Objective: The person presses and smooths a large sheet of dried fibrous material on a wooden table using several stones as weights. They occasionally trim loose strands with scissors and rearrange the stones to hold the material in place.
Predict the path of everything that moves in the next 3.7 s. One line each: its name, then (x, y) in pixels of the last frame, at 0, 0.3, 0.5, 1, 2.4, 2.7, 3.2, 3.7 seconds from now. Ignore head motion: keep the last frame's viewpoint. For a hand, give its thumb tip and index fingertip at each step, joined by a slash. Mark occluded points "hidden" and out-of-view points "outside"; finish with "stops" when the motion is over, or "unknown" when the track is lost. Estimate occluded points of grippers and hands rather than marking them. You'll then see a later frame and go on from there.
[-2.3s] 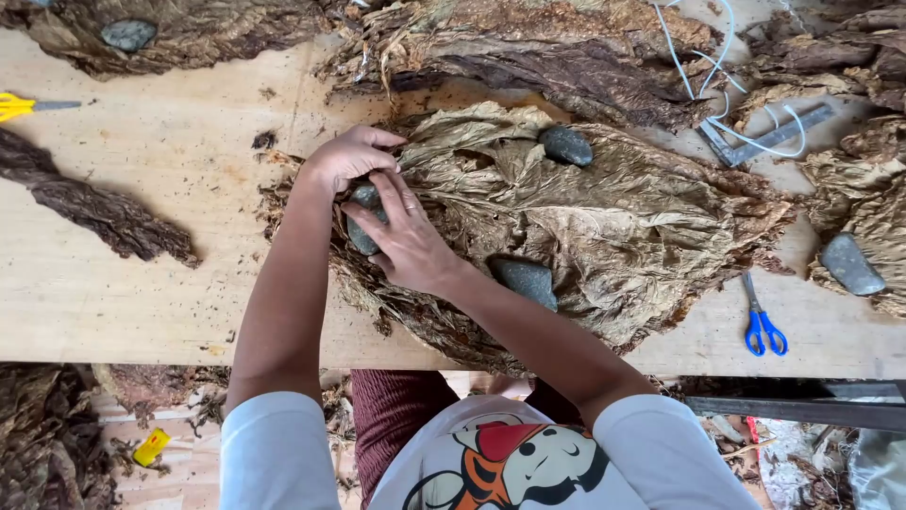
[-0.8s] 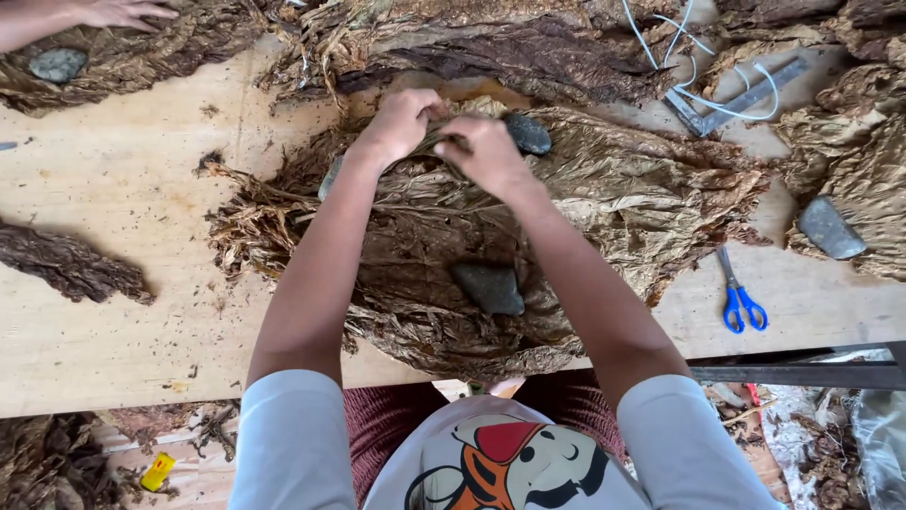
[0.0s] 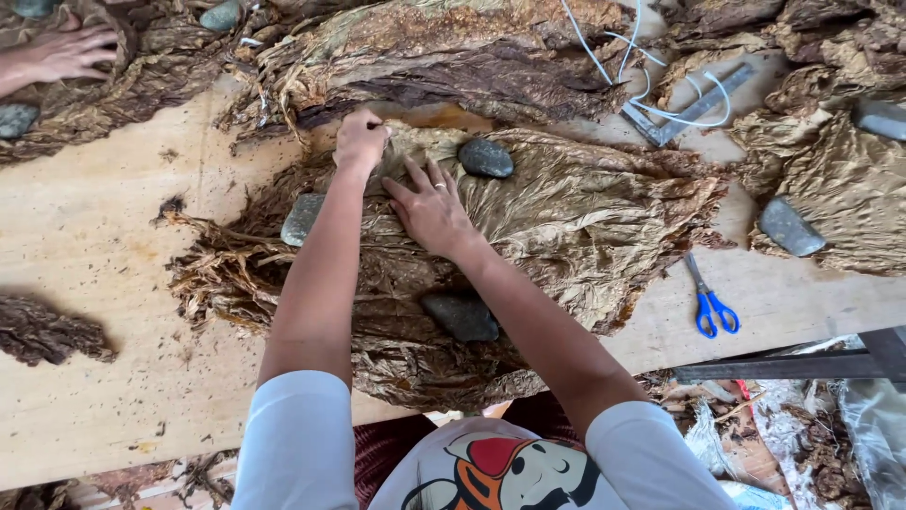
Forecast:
angular dark gray stone: (462, 316) (462, 316) (462, 316) (462, 316) (462, 316) (462, 316) (451, 311) (467, 293)
broad tan dried leaf: (488, 248) (484, 245) (484, 240) (488, 236) (458, 242) stops
left hand: (384, 127)/(382, 120) (383, 143)/(392, 141) (383, 145)/(397, 143) (374, 148)/(382, 147) (438, 268)/(440, 235) (439, 306)/(423, 245) (408, 355)/(414, 337) (414, 371)/(424, 362)
right hand: (391, 206)/(383, 183) (395, 207)/(384, 182) (398, 205)/(399, 176) (396, 192)/(401, 194) (530, 246)/(527, 207) (531, 261)/(532, 216) (450, 344)/(444, 305) (474, 319)/(470, 278)

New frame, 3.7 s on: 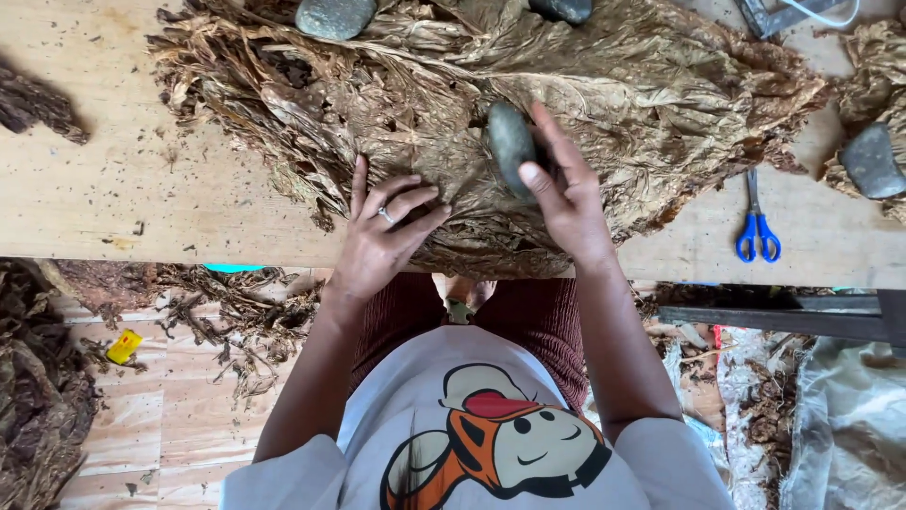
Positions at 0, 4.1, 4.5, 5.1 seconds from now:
angular dark gray stone: (511, 147) (523, 175) (531, 177) (592, 194)
right hand: (522, 167)/(533, 111) (490, 209)/(523, 157) (493, 211)/(537, 158) (582, 181)/(630, 124)

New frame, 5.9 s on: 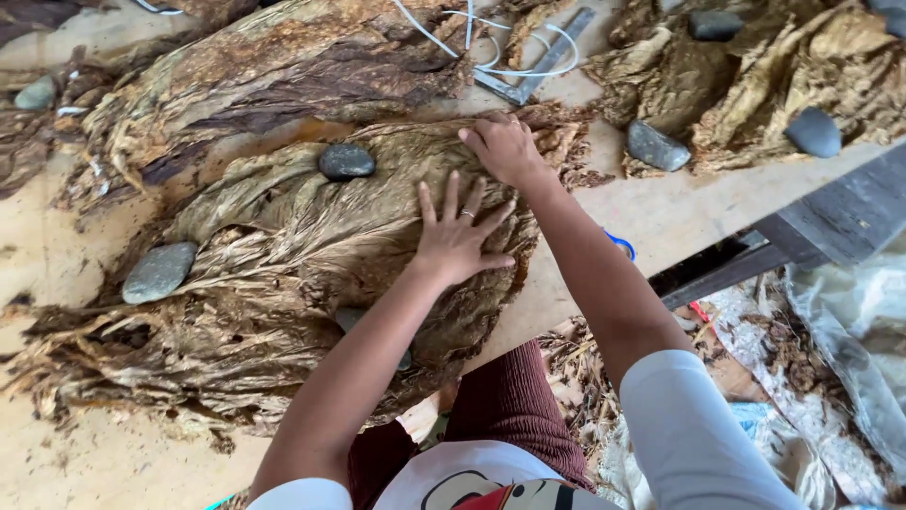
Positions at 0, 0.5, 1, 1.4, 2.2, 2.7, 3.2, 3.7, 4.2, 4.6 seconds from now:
dark speckled stone: hidden hidden hidden (532, 160) (535, 137) (603, 115) (554, 137) (520, 165) (543, 143) (554, 135)
left hand: (519, 260)/(510, 204) (515, 248)/(511, 197) (531, 214)/(497, 161) (547, 203)/(507, 145) (546, 151)/(527, 126) (549, 189)/(546, 160) (520, 170)/(531, 160) (487, 141)/(486, 138) (490, 124)/(488, 117) (465, 121)/(474, 121)
right hand: (462, 136)/(477, 139) (468, 112)/(476, 125) (541, 133)/(560, 138) (492, 113)/(489, 105) (532, 166)/(523, 140) (601, 106)/(610, 80) (568, 136)/(577, 104) (517, 189)/(513, 152) (540, 163)/(541, 126) (548, 153)/(550, 115)

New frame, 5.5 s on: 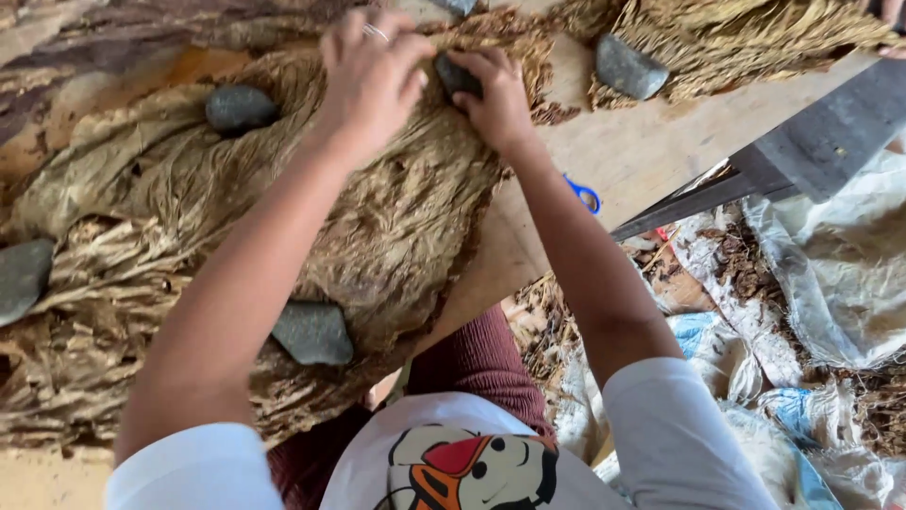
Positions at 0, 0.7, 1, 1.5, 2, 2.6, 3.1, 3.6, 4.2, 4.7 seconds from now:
oval dark stone: (241, 109) (241, 109) (241, 109) (221, 101) (274, 154) (260, 50) (252, 109) stops
left hand: (420, 77)/(428, 51) (351, 248)/(321, 159) (263, 244)/(216, 182) (276, 251)/(236, 191) (276, 248)/(240, 187) (276, 253)/(241, 188) (277, 251)/(241, 189) (130, 287)/(89, 224) (132, 290)/(91, 236) (136, 286)/(86, 232)
right hand: (461, 100)/(452, 51) (381, 281)/(385, 187) (331, 139)/(320, 115) (228, 120)/(212, 83) (295, 163)/(247, 119) (267, 69)/(251, 24) (257, 127)/(235, 85) (234, 332)/(220, 238) (200, 407)/(152, 336) (187, 140)/(156, 72)

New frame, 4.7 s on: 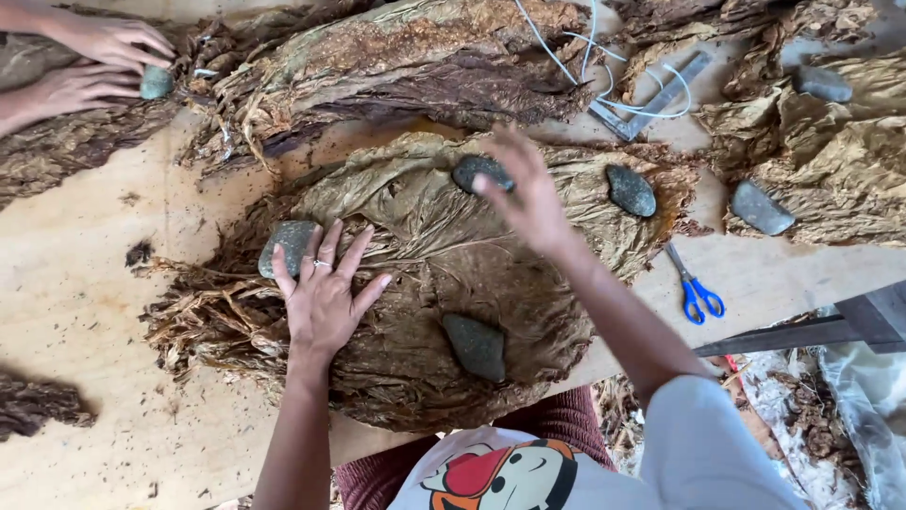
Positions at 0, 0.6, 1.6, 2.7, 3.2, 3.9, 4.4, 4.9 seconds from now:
long dark brown dried leaf: (425, 88) (425, 88) hidden hidden hidden (393, 199) (439, 232) (368, 260)
left hand: (390, 276)/(368, 229) (387, 274)/(365, 229) (378, 284)/(357, 240) (375, 280)/(356, 235) (264, 236)/(241, 187) (242, 279)/(230, 264) (278, 339)/(260, 344) (223, 405)/(208, 375)
right hand: (475, 187)/(479, 142) (483, 117)/(490, 71) unknown

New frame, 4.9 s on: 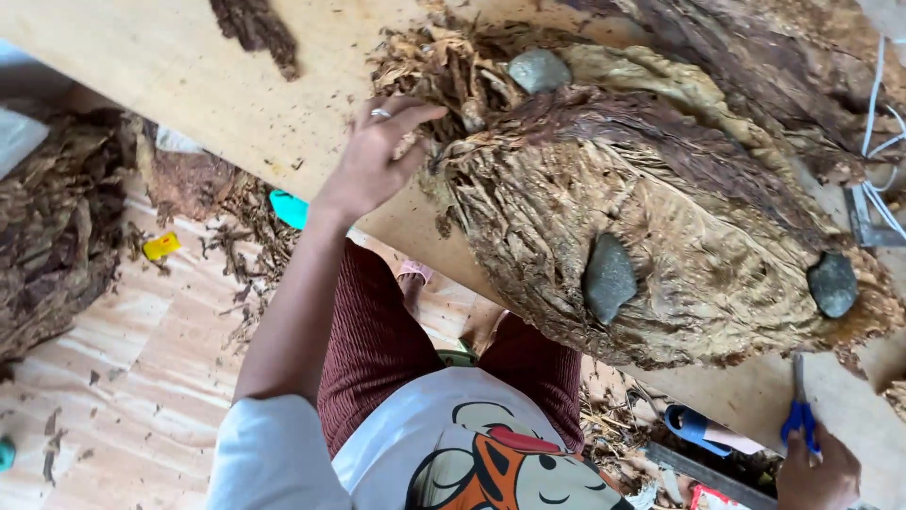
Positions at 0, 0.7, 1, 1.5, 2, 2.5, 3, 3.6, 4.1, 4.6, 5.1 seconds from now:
blue-handled scissors: (800, 411) (808, 417) (642, 356) (460, 278) (449, 259) (459, 240) (434, 232) (406, 296) (479, 335) (842, 402) (809, 385)
long dark brown dried leaf: (658, 127) (634, 125) (620, 125) (610, 136) (614, 138) (601, 136) (601, 136) (601, 136) (601, 136) (601, 136) (709, 143)
small leaf stem piece: hidden (461, 199) (434, 192) (413, 216) (412, 219) (377, 214) (209, 265) (203, 322) hidden hidden hidden
left hand: (430, 146)/(443, 113) (466, 214)/(455, 210) (426, 197)/(423, 200) (404, 219)/(396, 218) (422, 240)/(427, 239) (365, 219)/(363, 219) (203, 285)/(195, 283) (192, 328)/(186, 333) (228, 295)/(196, 266) (496, 211)/(481, 167) (515, 184)/(501, 134)
right hand: (796, 433)/(821, 426) (792, 427)/(826, 446) (626, 384)/(613, 376) (461, 309)/(472, 320) (460, 287)/(467, 290) (465, 268)/(468, 285) (454, 242)/(439, 280) (410, 321)/(388, 330) (485, 374)/(492, 338) (810, 422)/(841, 433) (790, 400)/(810, 406)

